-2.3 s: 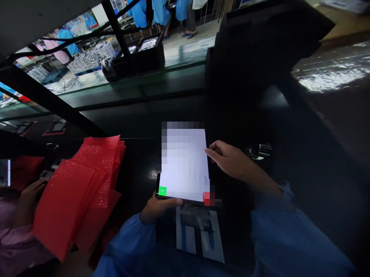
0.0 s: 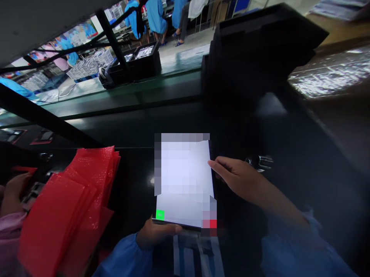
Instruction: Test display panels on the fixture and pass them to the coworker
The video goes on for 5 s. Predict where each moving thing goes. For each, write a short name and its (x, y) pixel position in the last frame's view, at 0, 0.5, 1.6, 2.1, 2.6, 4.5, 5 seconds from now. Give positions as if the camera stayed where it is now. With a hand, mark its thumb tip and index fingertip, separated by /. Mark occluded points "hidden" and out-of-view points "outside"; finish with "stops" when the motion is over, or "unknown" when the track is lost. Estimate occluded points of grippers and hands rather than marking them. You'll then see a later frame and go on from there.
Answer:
left hand: (179, 230)/(183, 213) (179, 229)/(183, 212) (177, 234)/(178, 220) (178, 243)/(180, 224) (177, 221)/(178, 217) unknown
right hand: (208, 160)/(218, 176) (203, 160)/(218, 177) (211, 164)/(224, 180) (215, 162)/(226, 184) (206, 187)/(222, 209) (179, 266)/(172, 259) (193, 200)/(186, 185)

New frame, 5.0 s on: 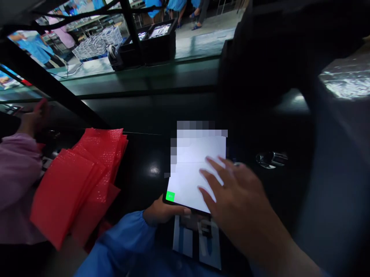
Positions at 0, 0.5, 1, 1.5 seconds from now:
tablet display panel: (197, 168) (193, 165) (189, 166) (185, 163)
left hand: (190, 214)/(193, 199) (189, 209)/(192, 197) (186, 207)/(191, 193) (186, 201)/(189, 191)
right hand: (204, 185)/(198, 171) (194, 165)/(202, 147) (188, 185)/(182, 181) (210, 245)/(202, 240)

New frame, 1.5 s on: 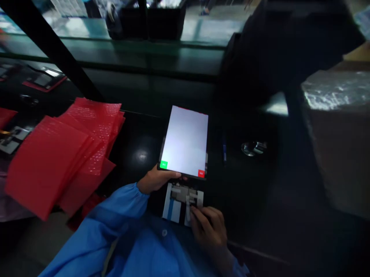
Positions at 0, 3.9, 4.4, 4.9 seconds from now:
tablet display panel: (185, 142) hidden (175, 139) (173, 138)

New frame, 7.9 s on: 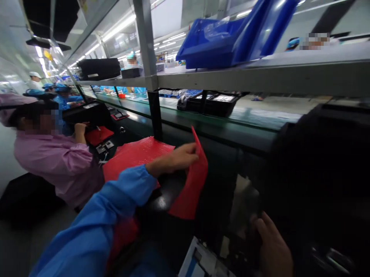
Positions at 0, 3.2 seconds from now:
tablet display panel: (244, 219) (198, 139)
red bubble-wrap sleeve: (193, 178) (197, 140)
left hand: (196, 160)/(202, 156) (209, 171)/(212, 167)

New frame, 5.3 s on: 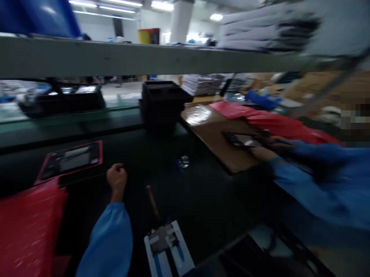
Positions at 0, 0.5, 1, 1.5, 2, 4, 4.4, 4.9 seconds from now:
tablet display panel: hidden hidden (165, 184) (117, 179) (143, 185) stops
left hand: (120, 169)/(123, 166) (118, 170)/(121, 165) (142, 177)/(146, 168) (103, 179)/(97, 172) (130, 184)/(126, 175) (155, 203)/(157, 203) (158, 193)/(155, 197) (156, 193)/(154, 198)

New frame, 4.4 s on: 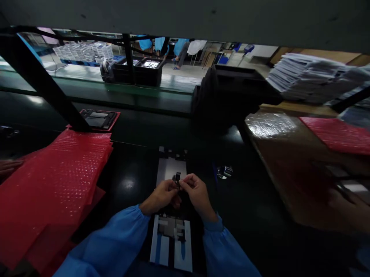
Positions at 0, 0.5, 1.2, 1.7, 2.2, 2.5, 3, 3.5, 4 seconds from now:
right hand: (177, 180)/(183, 182) (176, 179)/(181, 182) (176, 179)/(179, 179) (178, 176)/(178, 183) (176, 179)/(176, 185) stops

